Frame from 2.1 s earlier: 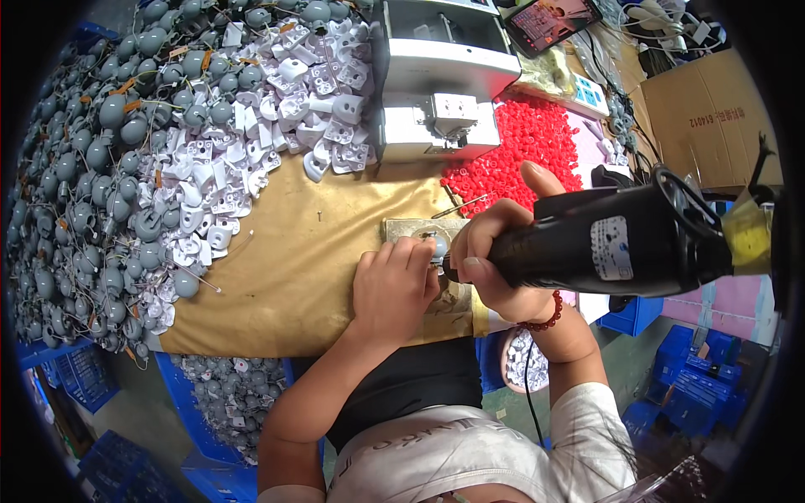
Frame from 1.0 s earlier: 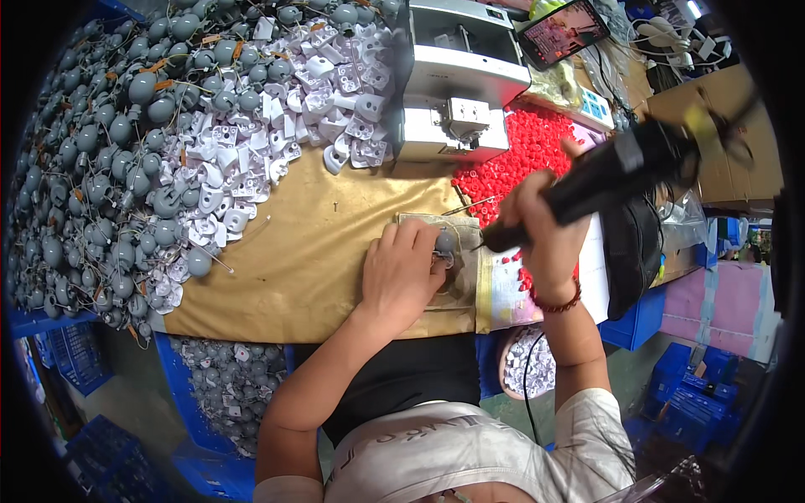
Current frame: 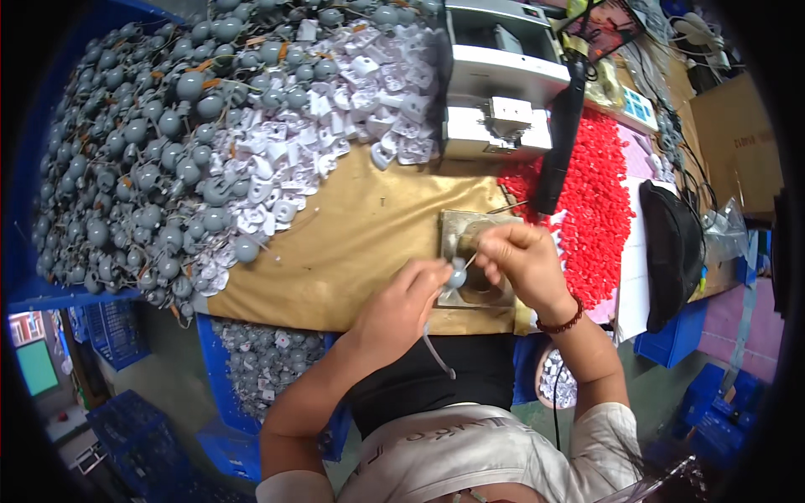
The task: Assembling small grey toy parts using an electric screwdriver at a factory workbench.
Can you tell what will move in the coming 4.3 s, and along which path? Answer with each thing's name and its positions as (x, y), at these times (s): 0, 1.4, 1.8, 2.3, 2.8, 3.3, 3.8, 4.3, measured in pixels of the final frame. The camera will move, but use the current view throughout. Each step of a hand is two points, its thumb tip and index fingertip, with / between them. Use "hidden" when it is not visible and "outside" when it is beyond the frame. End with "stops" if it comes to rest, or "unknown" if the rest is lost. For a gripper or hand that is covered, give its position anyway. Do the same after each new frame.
grey ball toy part with string: (216, 191) hidden hidden hidden (208, 176) (262, 151) (442, 321) (455, 311)
white plastic shell piece: hidden (370, 274) (487, 259) (479, 253) stops
small red plastic insert: hidden (566, 274) (545, 269) (514, 262) (478, 254) (478, 254) (478, 254) hidden
left hand: (432, 301)/(442, 280) (365, 295)/(371, 282) (472, 276)/(483, 251) (256, 210)/(246, 184) (218, 183)/(197, 135) (285, 149)/(286, 135) (451, 330)/(468, 304) (463, 317)/(471, 291)
right hand: (477, 252)/(468, 251) (549, 274)/(545, 263) (500, 267)/(505, 258) (485, 276)/(482, 258) (508, 254)/(511, 226) (501, 251)/(501, 216) (502, 301)/(483, 268) (494, 281)/(480, 259)

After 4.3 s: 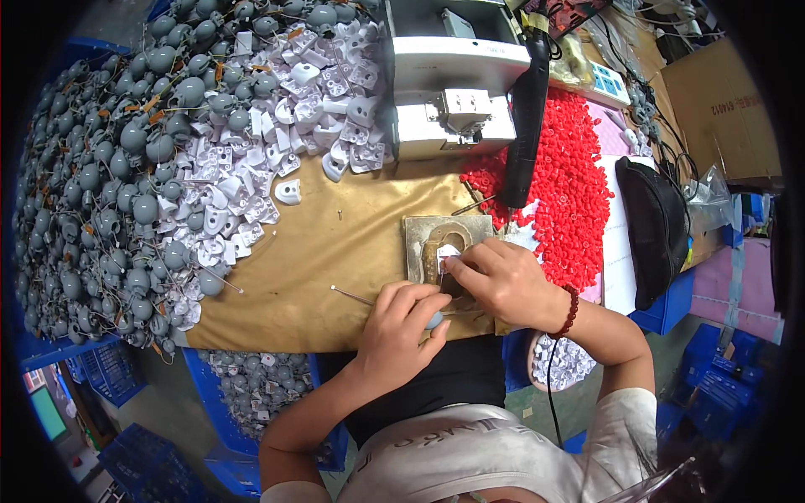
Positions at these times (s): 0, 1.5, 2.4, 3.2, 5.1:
black electric screwdriver: (526, 119) (526, 119) (529, 115) (511, 27) (548, 128)
grey ball toy part with string: (431, 319) (455, 246) (455, 244) (455, 243) (461, 251)
white plastic shell piece: (448, 258) (443, 257) (458, 262) stops
left hand: (440, 325)/(444, 299) (434, 296)/(441, 272) (446, 271)/(451, 242) stops
right hand: (469, 285)/(451, 264) (455, 263)/(467, 240) (525, 136)/(543, 108) (445, 27)/(464, 8) (550, 141)/(550, 120)

